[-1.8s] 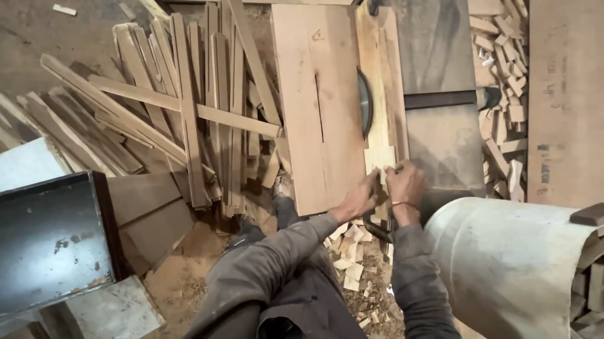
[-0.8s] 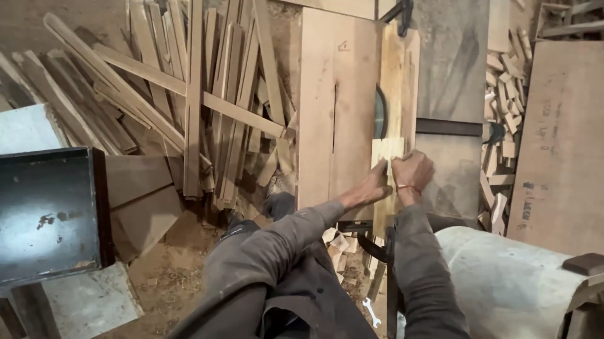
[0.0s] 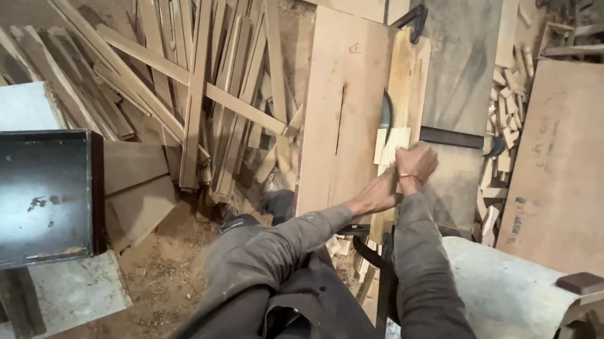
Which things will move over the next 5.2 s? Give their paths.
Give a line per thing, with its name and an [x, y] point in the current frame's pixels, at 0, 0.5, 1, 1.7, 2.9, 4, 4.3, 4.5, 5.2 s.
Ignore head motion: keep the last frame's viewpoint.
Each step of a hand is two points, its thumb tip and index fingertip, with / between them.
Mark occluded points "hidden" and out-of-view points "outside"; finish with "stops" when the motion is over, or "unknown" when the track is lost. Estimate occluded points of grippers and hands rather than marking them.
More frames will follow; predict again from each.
pale square wood block: [395, 144] [402, 128] [428, 113] [360, 113] [393, 177] [393, 153] [394, 150] stops
left hand: [403, 194]/[402, 160] [409, 181]/[409, 151] [366, 191]/[374, 174] [352, 129]/[348, 120] [388, 214]/[391, 187] [395, 194]/[392, 163] [396, 190]/[394, 159] [400, 192]/[396, 159] [402, 190]/[395, 155]
right hand: [402, 147]/[412, 148] [409, 132]/[416, 132] [435, 123]/[446, 122] [389, 256]/[399, 241] [398, 184]/[408, 182] [396, 158]/[408, 158] [397, 155]/[410, 157] [398, 153]/[410, 155] [396, 149]/[410, 150]

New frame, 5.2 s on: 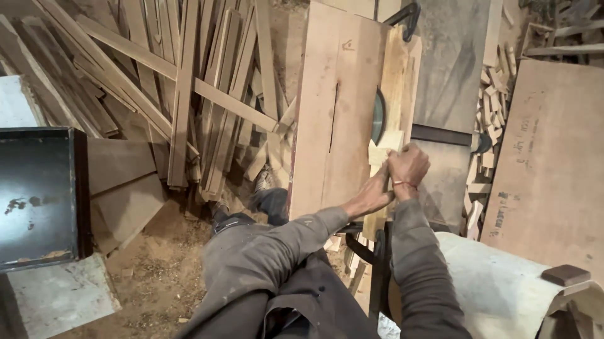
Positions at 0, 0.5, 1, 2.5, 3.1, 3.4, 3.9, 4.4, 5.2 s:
pale square wood block: [386, 148] [386, 144] [406, 137] [382, 192] [381, 178] [383, 164] [386, 156] [387, 149] [387, 143]
left hand: [396, 191]/[389, 157] [395, 186]/[389, 151] [383, 175]/[383, 157] [360, 212]/[369, 191] [381, 218]/[376, 184] [383, 204]/[379, 170] [387, 202]/[386, 173] [394, 197]/[390, 160] [396, 189]/[389, 155]
right hand: [389, 151]/[402, 152] [388, 146]/[400, 148] [409, 142]/[423, 141] [389, 193]/[394, 190] [386, 184]/[397, 187] [388, 170]/[398, 172] [392, 158]/[402, 160] [392, 151]/[403, 155] [394, 143]/[405, 146]

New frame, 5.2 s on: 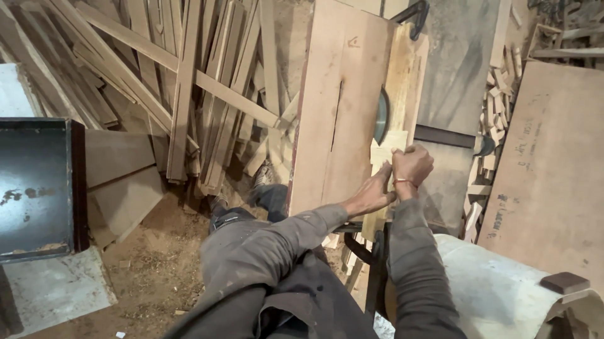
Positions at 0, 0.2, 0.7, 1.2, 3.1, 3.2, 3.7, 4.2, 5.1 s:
pale square wood block: [388, 149] [389, 148] [395, 135] [396, 189] hidden hidden hidden hidden hidden
brown square wood block: hidden hidden hidden hidden [437, 312] [399, 285] [353, 248] [352, 249] [363, 233]
left hand: [395, 195]/[389, 161] [396, 194]/[389, 159] [399, 184]/[393, 148] [353, 190]/[350, 177] [362, 264]/[366, 255] [373, 268]/[378, 259] [342, 243]/[346, 236] [329, 252]/[340, 236] [320, 241]/[344, 226]
right hand: [395, 149]/[405, 153] [395, 148]/[405, 153] [397, 136]/[409, 139] [409, 195]/[413, 197] outside/[459, 332] [424, 303]/[422, 291] [361, 272]/[371, 247] [356, 271]/[371, 252] [377, 238]/[374, 230]

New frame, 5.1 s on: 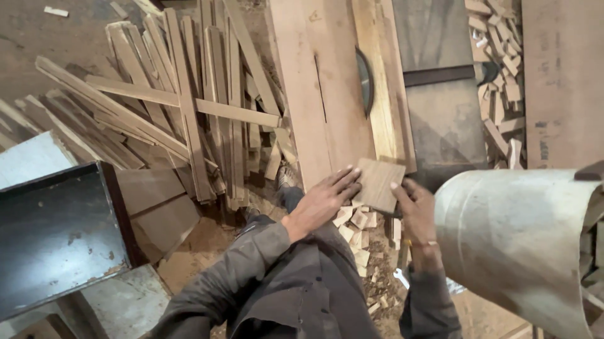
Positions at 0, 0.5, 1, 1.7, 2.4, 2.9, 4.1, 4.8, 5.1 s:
brown square wood block: [378, 185] [383, 132] [385, 133] [383, 117] [380, 102] [379, 91] [376, 145] [363, 110] [382, 168]
left hand: [341, 202]/[356, 181] [384, 160]/[381, 133] [395, 167]/[388, 143] [393, 150]/[384, 123] [397, 141]/[389, 113] [395, 131]/[389, 101] [360, 151]/[367, 127] [352, 113]/[351, 107] [361, 172]/[364, 164]
right hand: [395, 185]/[391, 181] [393, 135]/[401, 131] [394, 138]/[402, 136] [392, 120]/[400, 118] [388, 105]/[398, 103] [388, 93]/[398, 92] [398, 145]/[394, 135] [403, 188]/[410, 172] [385, 179]/[386, 172]

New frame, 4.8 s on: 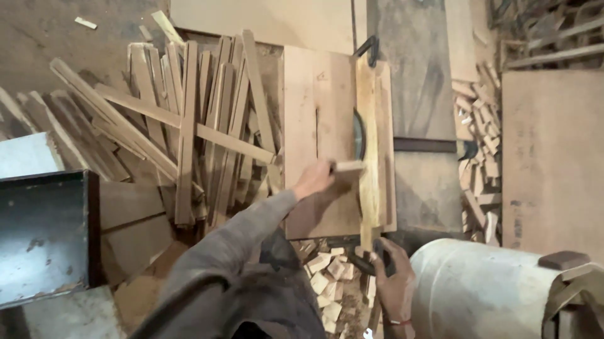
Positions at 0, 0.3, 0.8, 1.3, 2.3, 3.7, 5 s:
brown square wood block: [348, 170] [358, 228] [369, 200] [368, 198] [366, 164] [387, 129] [354, 245]
left hand: [338, 172]/[337, 165] [338, 229]/[343, 221] [363, 226]/[361, 201] [362, 230]/[362, 205] [367, 197]/[365, 169] [341, 213]/[349, 191] [335, 235]/[337, 221]
right hand: [374, 253]/[383, 238] [360, 240]/[363, 232] [376, 207]/[383, 206] [375, 201]/[383, 204] [372, 164]/[384, 166] [384, 128]/[401, 127] [363, 238]/[367, 228]

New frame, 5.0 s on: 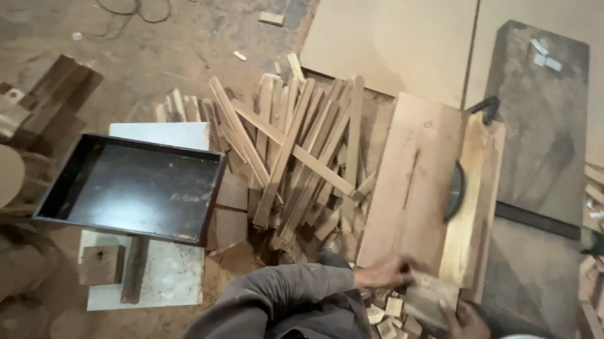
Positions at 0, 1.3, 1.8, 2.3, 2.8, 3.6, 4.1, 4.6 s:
brown square wood block: [431, 299] [462, 241] [467, 228] [470, 220] [473, 215] [487, 249] [435, 255] [441, 299]
left hand: [414, 279]/[418, 266] [473, 283]/[469, 246] [474, 270]/[466, 231] [487, 268]/[475, 230] [488, 261]/[475, 228] [455, 262]/[456, 238] [418, 264]/[429, 254] [426, 304]/[427, 303]
right hand: [443, 296]/[449, 287] [469, 252]/[483, 254] [474, 234]/[483, 236] [477, 226]/[487, 230] [479, 219]/[490, 222] [494, 256]/[506, 255] [444, 336]/[453, 328] [441, 319]/[446, 317]

